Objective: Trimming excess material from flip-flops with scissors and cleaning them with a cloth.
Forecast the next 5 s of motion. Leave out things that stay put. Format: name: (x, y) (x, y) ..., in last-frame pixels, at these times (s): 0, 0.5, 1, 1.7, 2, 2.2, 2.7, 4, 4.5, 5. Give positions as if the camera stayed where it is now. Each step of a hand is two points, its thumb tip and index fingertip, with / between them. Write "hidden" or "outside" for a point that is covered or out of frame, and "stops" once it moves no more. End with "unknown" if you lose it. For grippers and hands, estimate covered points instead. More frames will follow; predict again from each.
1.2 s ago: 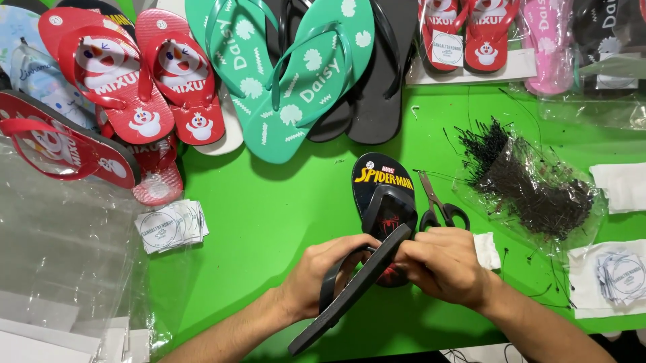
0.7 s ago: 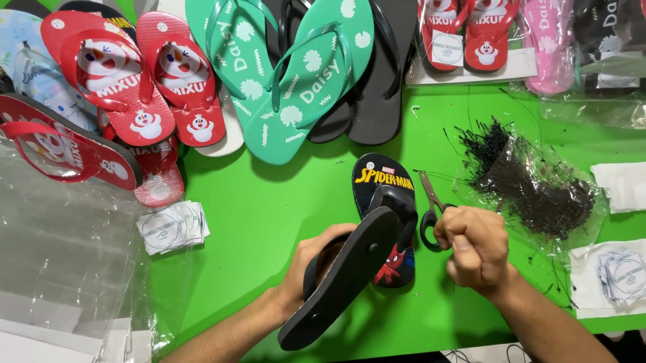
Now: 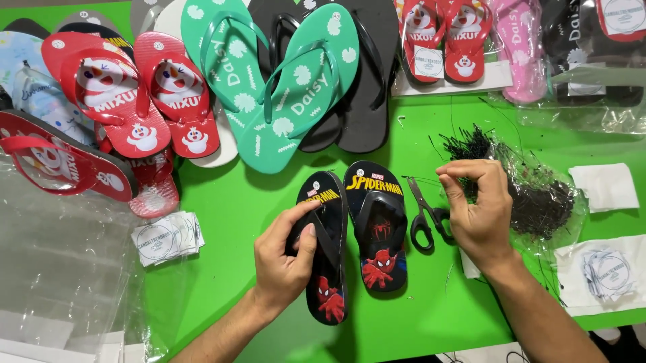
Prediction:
black Spider-Man flip-flop (left foot): (323, 247) (313, 237) (316, 224) (319, 224) (319, 223) stops
small folded white cloth: (469, 263) (469, 263) (469, 263) (469, 263) (469, 263) (469, 263) (468, 264) (371, 227) (375, 206) (369, 248)
left hand: (310, 228)/(315, 205) (312, 220)/(311, 200) (311, 222)/(308, 203) (319, 229)/(318, 207) (331, 240)/(329, 216) (330, 238)/(327, 214) (328, 238)/(326, 215) (373, 283)/(356, 227) (382, 285)/(363, 225) (376, 282)/(370, 224)
right hand: (445, 176)/(450, 172) (444, 171)/(441, 188) (428, 180)/(428, 170) (432, 173)/(430, 172) (443, 187)/(446, 177) (446, 230)/(482, 236) (454, 244)/(482, 254) (394, 230)/(388, 230) (381, 228)/(374, 213) (386, 258)/(380, 258)

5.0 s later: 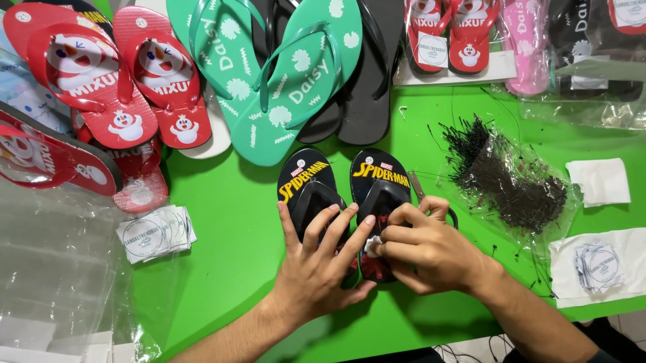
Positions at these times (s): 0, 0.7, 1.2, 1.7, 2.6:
small folded white cloth: (373, 246) (373, 278) (385, 276) (386, 261) (391, 202)
left hand: (377, 278)/(372, 220) (367, 284)/(368, 220) (373, 281)/(364, 218) (373, 278)/(365, 220) (375, 281)/(382, 265)
right hand: (388, 253)/(382, 254) (391, 282)/(377, 285) (404, 282)/(394, 284) (397, 267)/(388, 265) (398, 212)/(393, 203)

